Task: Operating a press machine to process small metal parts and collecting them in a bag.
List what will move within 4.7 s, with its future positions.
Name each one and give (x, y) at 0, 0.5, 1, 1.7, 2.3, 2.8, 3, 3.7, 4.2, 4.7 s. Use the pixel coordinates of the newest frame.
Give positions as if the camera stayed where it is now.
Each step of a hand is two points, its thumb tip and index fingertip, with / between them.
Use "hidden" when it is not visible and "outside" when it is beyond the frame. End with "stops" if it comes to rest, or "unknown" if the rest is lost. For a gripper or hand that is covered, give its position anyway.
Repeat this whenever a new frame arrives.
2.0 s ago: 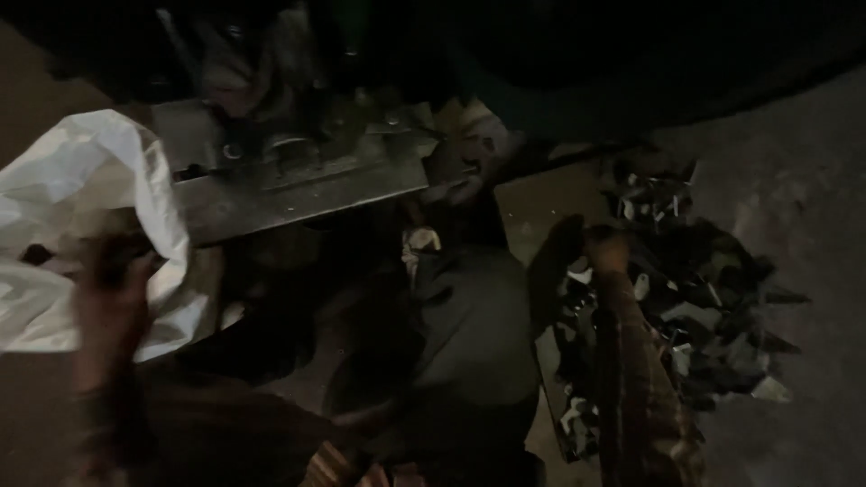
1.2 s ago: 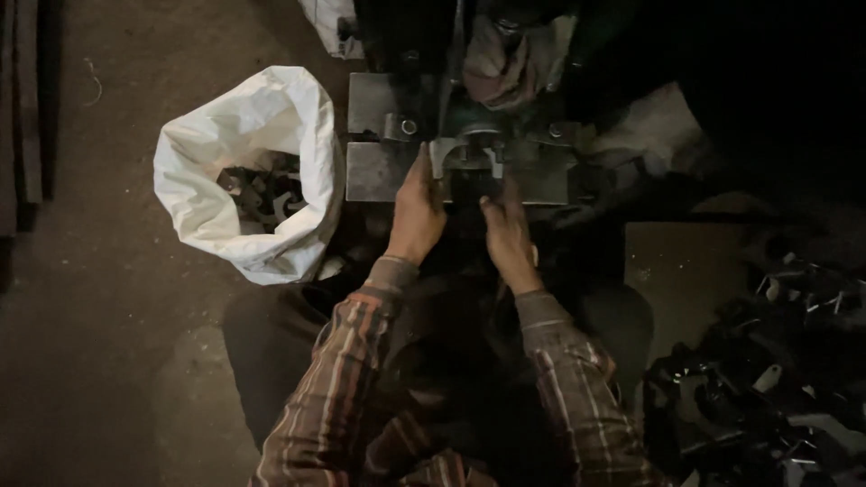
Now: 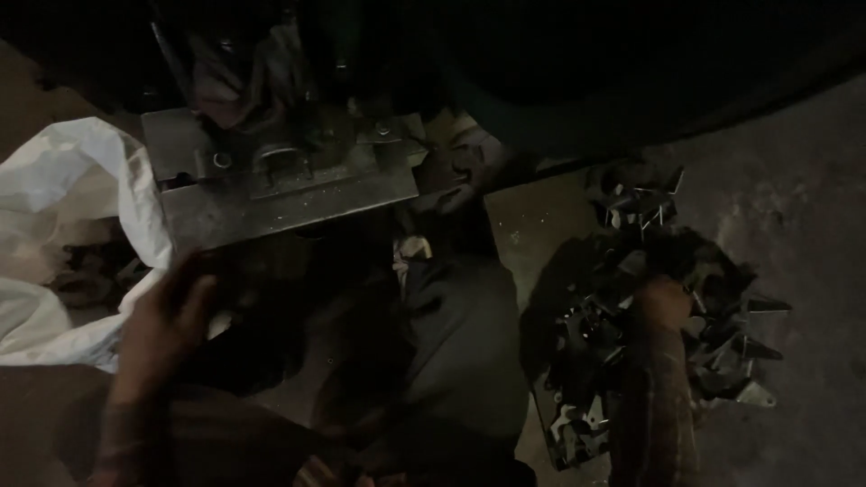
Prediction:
forked metal bracket: hidden hidden (588, 202) (291, 212) (259, 191) hidden hidden hidden hidden hidden
forked metal bracket: hidden hidden hidden hidden hidden hidden (583, 264) (265, 195) (260, 182) hidden
left hand: (208, 284)/(196, 254) (358, 265)/(359, 234) (370, 290)/(371, 262) (263, 240)/(241, 202) (247, 202)/(238, 181) (142, 256)/(129, 239) (213, 277)/(204, 249) (239, 221)/(220, 191) (233, 205)/(221, 192) (64, 292)/(53, 262)
right hand: (650, 280)/(659, 285) (608, 309)/(611, 298) (593, 240)/(591, 238) (323, 247)/(348, 207) (294, 213)/(318, 183) (586, 292)/(577, 266) (582, 279)/(581, 265) (298, 232)/(318, 193) (295, 213)/(312, 197) (565, 233)/(574, 237)

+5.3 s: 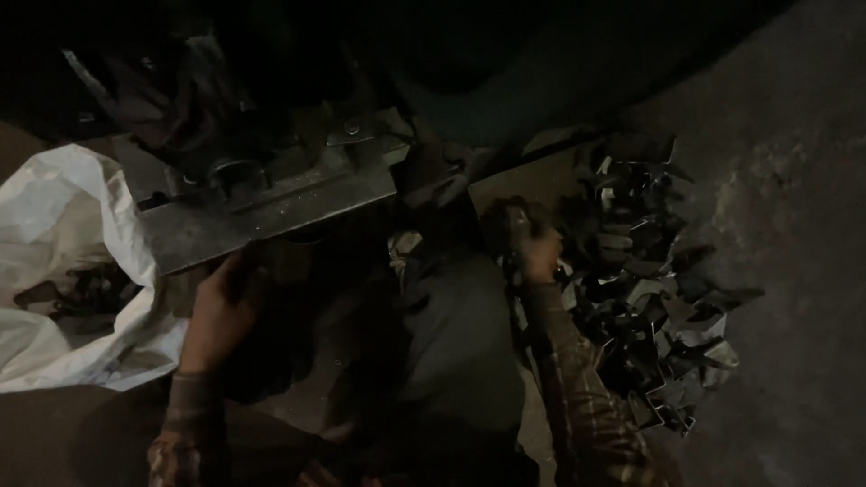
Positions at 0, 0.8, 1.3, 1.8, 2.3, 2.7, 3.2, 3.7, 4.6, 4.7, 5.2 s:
forked metal bracket: (521, 225) (530, 227) (480, 204) (282, 236) (246, 183) (228, 201) (34, 317) hidden hidden hidden hidden
forked metal bracket: hidden hidden hidden hidden hidden hidden hidden (552, 244) (391, 199) (303, 230) (266, 181)
left hand: (261, 275)/(254, 248) (311, 301)/(309, 268) (345, 304)/(325, 261) (275, 266)/(237, 230) (227, 218)/(182, 175) (207, 215)/(197, 194) (47, 315)/(11, 295) (237, 309)/(239, 276) (285, 315)/(249, 256) (275, 296)/(239, 246) (236, 221)/(194, 186)
right hand: (519, 220)/(527, 216) (552, 229)/(545, 215) (467, 232)/(480, 203) (293, 262)/(304, 226) (271, 215)/(302, 178) (282, 222)/(301, 200) (559, 217)/(577, 225) (597, 252)/(594, 258) (462, 234)/(454, 227) (377, 240)/(364, 226) (291, 216)/(307, 183)

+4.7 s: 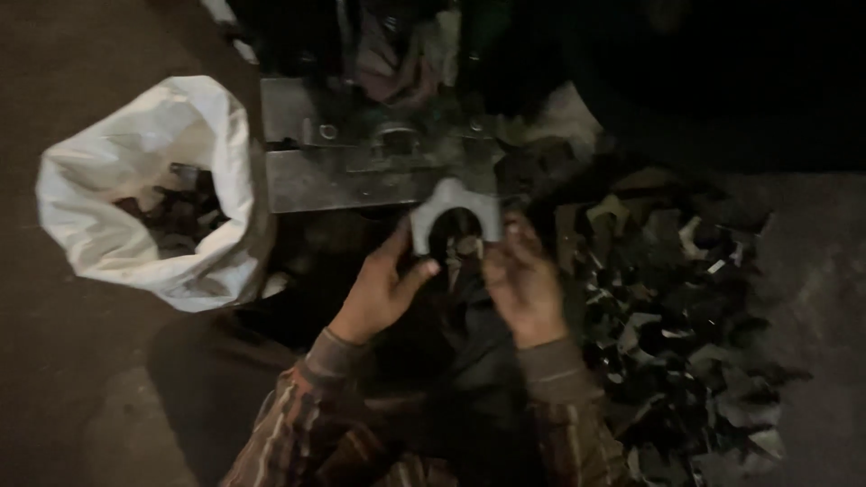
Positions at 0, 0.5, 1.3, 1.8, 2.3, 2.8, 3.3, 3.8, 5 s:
forked metal bracket: (455, 207) (417, 149) (216, 199) hidden hidden hidden hidden hidden hidden
forked metal bracket: (609, 212) (609, 212) (626, 224) (484, 189) (405, 153) (302, 177) hidden hidden hidden
forked metal bracket: hidden hidden hidden hidden hidden hidden hidden (474, 320) (424, 152)
left hand: (430, 263)/(409, 206) (390, 181)/(368, 138) (174, 210)/(141, 195) (443, 246)/(427, 196) (382, 181)/(360, 140) (262, 195)/(260, 184) (272, 260)/(258, 231) (431, 361)/(427, 310) (399, 177)/(379, 140)
right hand: (530, 237)/(520, 220) (441, 190)/(456, 162) (599, 232)/(613, 223) (539, 212)/(534, 203) (432, 194)/(451, 159) (517, 235)/(520, 197) (648, 276)/(657, 277) (520, 334)/(503, 313) (449, 197)/(465, 162)

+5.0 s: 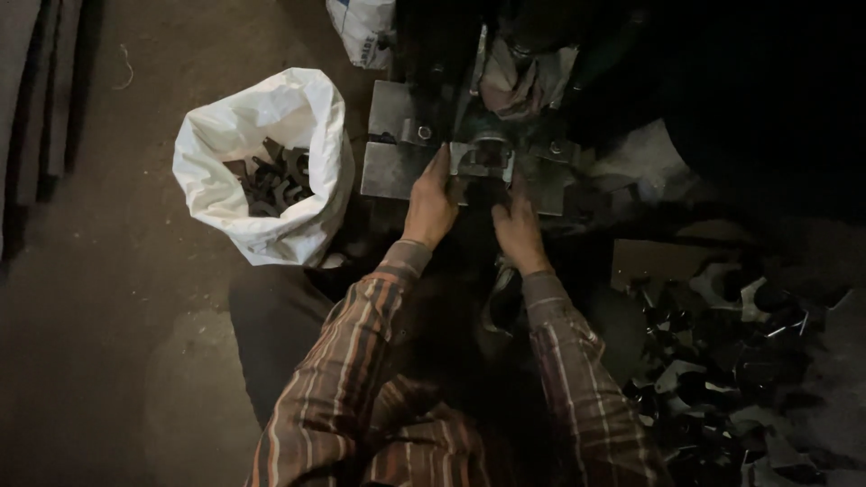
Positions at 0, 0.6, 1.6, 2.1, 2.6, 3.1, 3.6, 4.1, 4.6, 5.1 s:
forked metal bracket: (482, 157) (310, 153) hidden hidden hidden hidden hidden hidden hidden hidden
forked metal bracket: (712, 285) (712, 285) (687, 297) (694, 299) (488, 200) (495, 163) (331, 158) hidden hidden hidden
forked metal bracket: hidden hidden hidden hidden hidden hidden hidden hidden (592, 266) (483, 176)
left hand: (456, 176)/(445, 140) (302, 179)/(293, 163) (484, 294)/(492, 263) (484, 310)/(491, 269) (468, 236)/(454, 195) (469, 184)/(459, 140) (330, 195)/(328, 188) (386, 233)/(377, 199) (538, 293)/(558, 239) (454, 198)/(447, 160)
right hand: (497, 203)/(517, 173) (636, 273)/(640, 259) (678, 304)/(683, 298) (674, 322)/(703, 301) (515, 235)/(543, 213) (501, 204)/(527, 185) (633, 268)/(642, 252) (709, 350)/(716, 345) (616, 302)/(609, 296) (489, 224)/(517, 202)

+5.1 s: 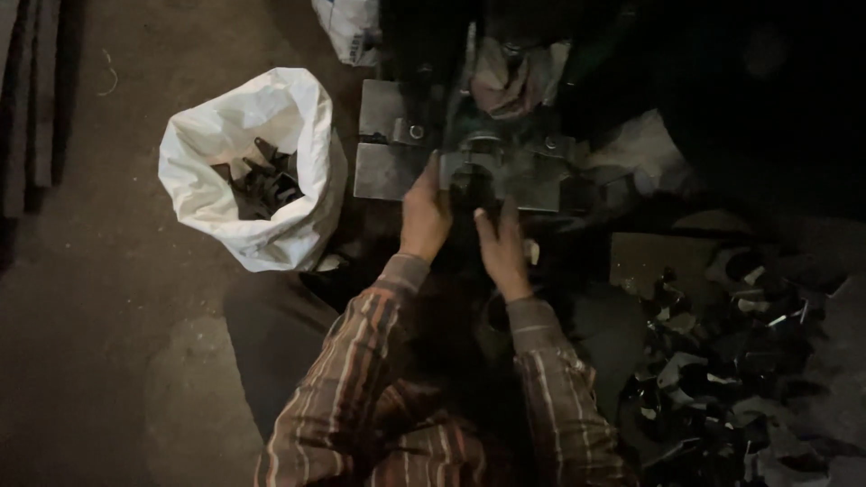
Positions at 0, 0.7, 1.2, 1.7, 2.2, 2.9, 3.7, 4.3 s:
forked metal bracket: (471, 168) (377, 161) hidden hidden hidden hidden hidden hidden
forked metal bracket: hidden hidden hidden (742, 319) (672, 278) (471, 170) (290, 158) hidden
left hand: (442, 190)/(433, 152) (356, 189)/(354, 174) (365, 212)/(356, 188) (428, 246)/(431, 225) (524, 284)/(522, 256) (455, 187)/(440, 155) (286, 184)/(285, 182) (445, 266)/(446, 247)
right hand: (480, 216)/(508, 193) (552, 220)/(558, 201) (651, 308)/(673, 307) (744, 334)/(729, 346) (655, 310)/(669, 300) (487, 203)/(509, 180) (639, 254)/(649, 239) (735, 320)/(734, 323)

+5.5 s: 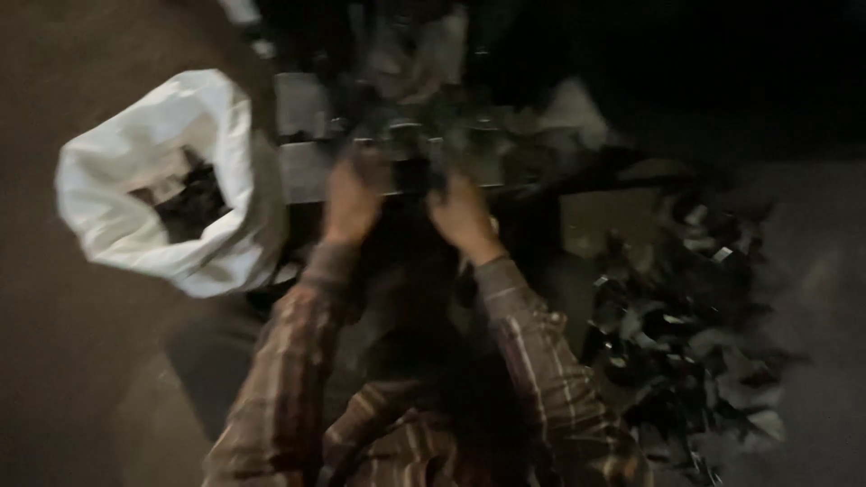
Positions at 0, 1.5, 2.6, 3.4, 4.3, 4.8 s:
forked metal bracket: hidden hidden (646, 249) (409, 152) (222, 158) hidden
left hand: (370, 165)/(366, 150) (383, 178)/(353, 126) (268, 206)/(263, 189) (389, 188)/(367, 147) (230, 181)/(224, 170) (339, 228)/(339, 200)
right hand: (440, 192)/(453, 160) (426, 171)/(442, 170) (635, 245)/(636, 247) (426, 200)/(454, 157) (579, 238)/(588, 219) (671, 274)/(672, 274)

